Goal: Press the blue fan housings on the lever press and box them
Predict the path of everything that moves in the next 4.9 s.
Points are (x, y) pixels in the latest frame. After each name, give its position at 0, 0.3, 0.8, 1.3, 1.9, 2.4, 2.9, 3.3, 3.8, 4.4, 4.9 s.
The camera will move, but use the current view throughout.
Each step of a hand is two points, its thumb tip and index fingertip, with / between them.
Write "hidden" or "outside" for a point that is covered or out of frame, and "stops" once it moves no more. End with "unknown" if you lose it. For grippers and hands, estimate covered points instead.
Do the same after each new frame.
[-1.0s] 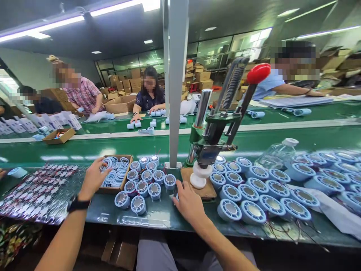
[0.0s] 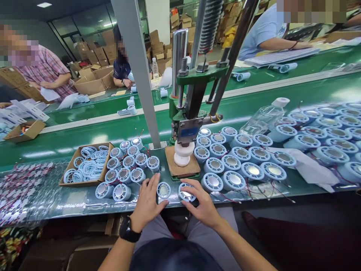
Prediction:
press lever with red knob: outside outside outside outside outside (298, 43) outside outside stops
blue fan housing: (187, 192) (179, 194) (168, 191) (168, 192) (168, 161) (181, 155) (180, 158) (173, 167) (177, 167) (158, 168) (158, 169)
light blue plastic ring: (164, 190) (164, 191) (168, 190) (169, 191) (169, 158) hidden hidden hidden (178, 165) (158, 168) (158, 167)
light blue plastic ring: hidden hidden hidden hidden hidden hidden hidden hidden hidden (114, 196) (155, 184)
left hand: (163, 197)/(160, 175) (164, 196)/(155, 174) (170, 195)/(160, 176) (173, 195)/(167, 178) (177, 168)/(171, 153) (189, 161)/(182, 145) (188, 164)/(178, 144) (116, 167)/(119, 157) (94, 161)/(99, 159) (109, 182)/(116, 176) (152, 195)/(154, 181)
right hand: (184, 198)/(181, 191) (177, 198)/(179, 183) (173, 196)/(174, 181) (179, 197)/(167, 178) outside unknown

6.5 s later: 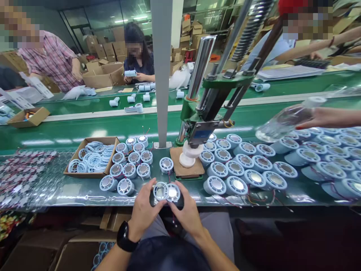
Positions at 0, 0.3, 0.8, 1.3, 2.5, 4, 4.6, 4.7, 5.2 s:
press lever with red knob: (293, 5) (293, 5) (293, 5) (293, 5) outside outside outside outside hidden
blue fan housing: (173, 193) (163, 192) (162, 192) (165, 186) (165, 155) stops
blue fan housing: (143, 171) (143, 171) (143, 171) (143, 171) (143, 171) (144, 173) (186, 196) stops
light blue plastic ring: (160, 191) (162, 190) (163, 190) (165, 183) hidden (165, 154) stops
left hand: (161, 197)/(156, 179) (161, 197)/(159, 178) (163, 197)/(158, 180) (169, 189)/(164, 173) (168, 171)/(168, 157) (90, 158)/(92, 156) (154, 188)/(160, 186) (160, 188)/(166, 184) (164, 199)/(168, 181)
right hand: (172, 199)/(174, 183) (164, 200)/(167, 178) (167, 200)/(163, 180) (215, 154)/(213, 126) outside (138, 184)/(136, 174) (183, 200)/(179, 196) (179, 199)/(179, 197) (183, 198)/(184, 187)

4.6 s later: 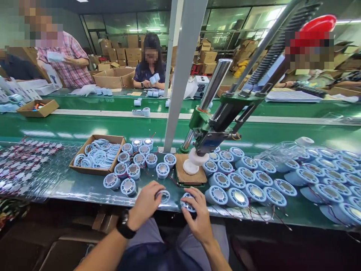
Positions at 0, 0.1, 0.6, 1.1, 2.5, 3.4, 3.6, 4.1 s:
press lever with red knob: (313, 32) (313, 32) hidden hidden (282, 39) (347, 52) outside (293, 37)
blue fan housing: (162, 170) (162, 170) (162, 170) (162, 170) (162, 170) (162, 170) (162, 173) (158, 185)
blue fan housing: (188, 202) (188, 202) (190, 200) (180, 195) (188, 163) (192, 166) (192, 166) (195, 164)
light blue plastic ring: (162, 169) (162, 169) (162, 169) (162, 169) (162, 169) (162, 169) (162, 172) (158, 184)
light blue plastic ring: (164, 196) (165, 196) (166, 196) (170, 191) (188, 161) hidden hidden hidden
left hand: (157, 190)/(163, 189) (162, 191)/(168, 188) (165, 203)/(171, 185) (170, 197)/(161, 172) (195, 171)/(190, 157) (183, 168)/(184, 152) (175, 171)/(179, 162) (156, 180)/(161, 167)
right hand: (185, 205)/(181, 200) (181, 203)/(181, 202) (185, 203)/(187, 193) (179, 201)/(181, 186) outside unknown

